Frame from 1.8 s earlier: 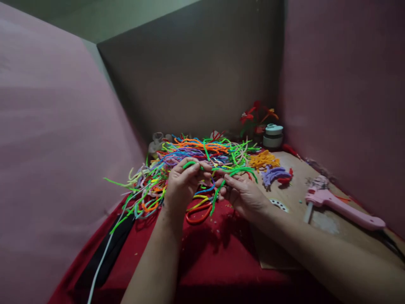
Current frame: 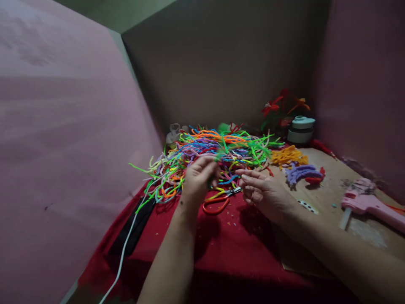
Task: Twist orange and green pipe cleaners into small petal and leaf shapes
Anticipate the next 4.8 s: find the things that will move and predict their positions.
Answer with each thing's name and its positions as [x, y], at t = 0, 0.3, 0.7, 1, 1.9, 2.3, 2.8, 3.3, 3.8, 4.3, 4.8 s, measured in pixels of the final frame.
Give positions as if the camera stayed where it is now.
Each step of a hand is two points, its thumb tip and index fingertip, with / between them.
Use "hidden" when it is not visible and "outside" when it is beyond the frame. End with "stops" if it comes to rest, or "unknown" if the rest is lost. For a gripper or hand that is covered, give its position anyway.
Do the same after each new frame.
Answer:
green pipe cleaner: [218, 156] [145, 147] hidden hidden hidden hidden hidden hidden hidden hidden hidden
green pipe cleaner: [225, 142] [225, 142] [225, 142] [225, 142] [209, 109] [267, 147] [240, 181] [239, 189] [247, 201] [246, 196] [244, 198]
left hand: [218, 163]/[217, 163] [149, 153]/[149, 154] [169, 152]/[166, 150] [179, 133]/[181, 130] [188, 119]/[188, 118] [231, 159]/[230, 160] [223, 193]/[223, 185] [224, 202]/[225, 198] unknown
right hand: [241, 177]/[237, 173] [237, 187]/[234, 185] [235, 188]/[233, 189] [234, 189]/[233, 191] [235, 186]/[237, 187] [249, 166]/[239, 159] [247, 172]/[244, 169] [244, 173]/[241, 175] [239, 180]/[242, 182] [239, 179]/[240, 183] [236, 182]/[238, 185]

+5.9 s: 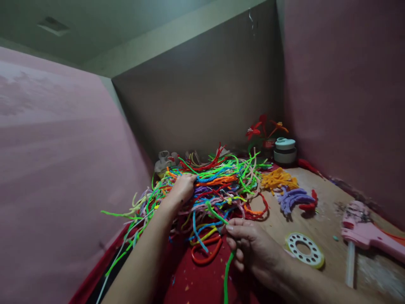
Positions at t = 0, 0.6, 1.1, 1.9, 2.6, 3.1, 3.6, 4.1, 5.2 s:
green pipe cleaner: [233, 249] [234, 247] [235, 249] [243, 206] [236, 219] [236, 211] [238, 210] [235, 209] [234, 208]
green pipe cleaner: hidden hidden [185, 148] [230, 196] [236, 217] [237, 211] [241, 215] [235, 209] [229, 207]
left hand: [195, 183]/[200, 183] [194, 162]/[190, 161] [176, 136]/[177, 140] [207, 180]/[206, 183] [223, 198]/[221, 203] [220, 202]/[218, 198] [240, 218]/[247, 201] [231, 209]/[235, 200] [235, 217]/[239, 227]
right hand: [225, 228]/[229, 232] [226, 228]/[229, 231] [225, 229]/[230, 232] [241, 199]/[237, 195] [237, 211]/[231, 206] [234, 210]/[232, 199] [235, 210]/[234, 201] [238, 216]/[236, 199] [231, 216]/[227, 199]

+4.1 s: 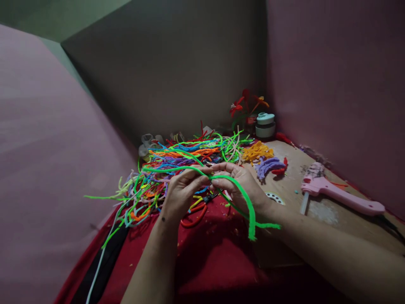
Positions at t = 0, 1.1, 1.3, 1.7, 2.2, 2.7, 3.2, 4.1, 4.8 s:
green pipe cleaner: [211, 177] [212, 178] [212, 182] [232, 189] [213, 191] [204, 200] [186, 195] [203, 190] [211, 203]
green pipe cleaner: [212, 177] [207, 177] [208, 180] [230, 191] [213, 193] [202, 200] [187, 195] [201, 189] [210, 201]
left hand: [208, 178]/[212, 171] [213, 185]/[216, 193] [220, 193]/[217, 203] [232, 194]/[228, 201] [208, 198]/[209, 206] [206, 209]/[208, 218] [173, 191]/[174, 198] [202, 181]/[201, 188] [204, 186]/[206, 191]
right hand: [213, 182]/[212, 169] [208, 184]/[204, 170] [204, 186]/[204, 182] [245, 135]/[245, 158] [274, 112]/[276, 141] [207, 204]/[212, 215] [231, 202]/[234, 206] [208, 206]/[211, 216] [219, 223]/[222, 232]

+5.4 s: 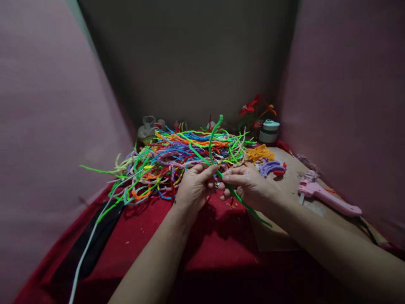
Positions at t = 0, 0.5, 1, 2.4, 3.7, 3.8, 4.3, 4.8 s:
green pipe cleaner: [220, 176] [224, 172] [226, 176] [232, 196] [223, 170] [219, 173] [212, 170] [209, 177]
green pipe cleaner: [219, 174] [222, 171] [225, 175] [231, 193] [223, 168] [218, 171] [210, 169] [207, 175]
left hand: [220, 167]/[211, 174] [222, 168]/[220, 176] [223, 178]/[233, 171] [235, 197]/[225, 208] [224, 176]/[218, 182] [218, 171]/[213, 176] [212, 169]/[206, 175] [204, 172]/[200, 178]
right hand: [221, 179]/[223, 182] [225, 173]/[228, 175] [230, 176]/[231, 177] [247, 209]/[240, 217] [230, 183]/[221, 185] [225, 180]/[216, 184] [217, 172]/[215, 180] [218, 186]/[219, 195]

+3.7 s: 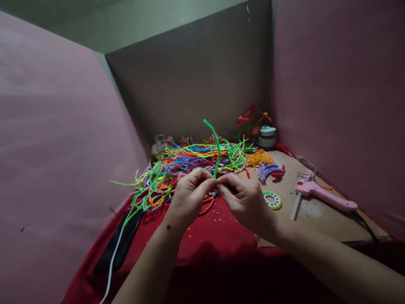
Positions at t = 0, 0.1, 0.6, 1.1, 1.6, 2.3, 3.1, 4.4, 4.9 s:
green pipe cleaner: [215, 176] [213, 178] [211, 177] [209, 183] [217, 195] [222, 202] [220, 203] [219, 199] [210, 191]
green pipe cleaner: [215, 174] [212, 176] [209, 176] [207, 181] [216, 194] [220, 201] [219, 203] [218, 199] [209, 191]
left hand: [216, 180]/[212, 185] [212, 176]/[209, 181] [210, 175]/[206, 181] [205, 179]/[202, 184] [208, 187]/[206, 191] [211, 185]/[209, 188] [208, 181]/[207, 183] [212, 177]/[213, 185] [205, 173]/[206, 180]
right hand: [221, 185]/[215, 187] [218, 183]/[211, 187] [215, 177]/[214, 185] [218, 190]/[220, 198] [211, 182]/[213, 188] [211, 190]/[213, 199] [209, 192]/[210, 197] [212, 195]/[210, 198] [211, 199]/[209, 202]

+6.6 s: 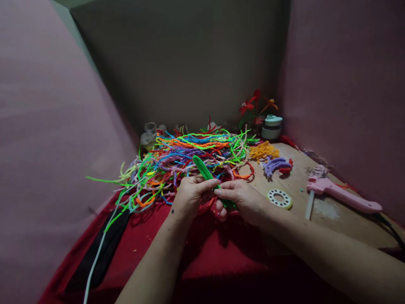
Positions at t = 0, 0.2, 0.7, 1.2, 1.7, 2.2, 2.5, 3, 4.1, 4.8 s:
green pipe cleaner: [209, 177] [210, 177] [209, 186] [206, 186] [206, 186] [219, 189] [221, 189] [224, 194] [219, 183] [221, 177]
green pipe cleaner: [208, 177] [208, 177] [207, 187] [205, 187] [204, 187] [218, 190] [220, 189] [223, 194] [218, 183] [220, 177]
left hand: [220, 181]/[214, 188] [219, 180]/[214, 186] [199, 167]/[194, 177] [195, 166]/[190, 179] [190, 165]/[187, 176] [214, 184]/[217, 178] [223, 195]/[223, 197] [221, 193]/[220, 200] [212, 186]/[215, 189] [216, 184]/[219, 186]
right hand: [214, 192]/[215, 198] [214, 193]/[216, 200] [213, 198]/[213, 205] [212, 199]/[213, 207] [214, 197]/[215, 204] [221, 197]/[222, 202] [225, 200]/[229, 205] [226, 193]/[232, 202] [224, 184]/[225, 187] [223, 189]/[226, 187]

